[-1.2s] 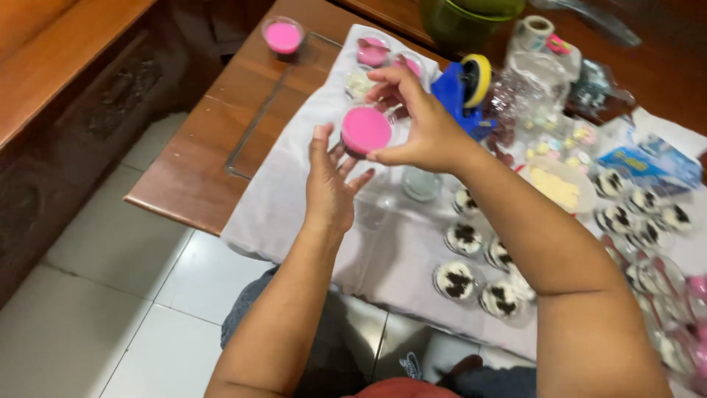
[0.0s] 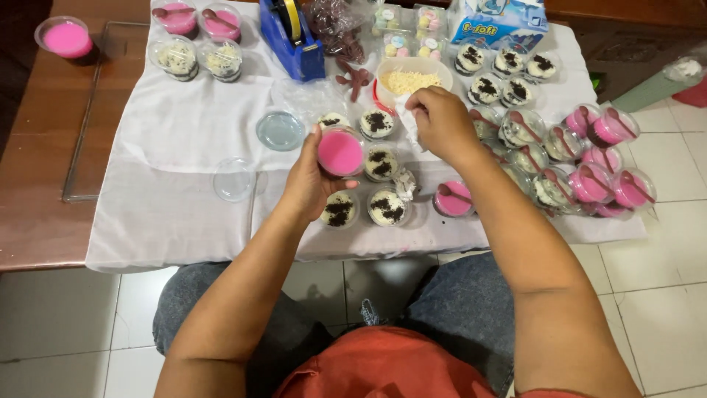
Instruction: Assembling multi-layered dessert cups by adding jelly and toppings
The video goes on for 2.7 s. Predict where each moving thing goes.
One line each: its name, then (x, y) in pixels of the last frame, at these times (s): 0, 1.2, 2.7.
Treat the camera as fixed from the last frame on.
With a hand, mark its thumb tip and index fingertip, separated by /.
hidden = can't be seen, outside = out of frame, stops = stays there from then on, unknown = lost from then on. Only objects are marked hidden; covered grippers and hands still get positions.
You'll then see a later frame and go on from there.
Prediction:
clear cup of pink jelly: (339, 153) (406, 135) (414, 144)
white tissue: (409, 119) (443, 136) (429, 130)
left hand: (315, 125)/(339, 136) (389, 111)/(398, 110) (402, 118)/(407, 115)
right hand: (417, 112)/(409, 109) (445, 116)/(437, 108) (426, 117)/(426, 116)

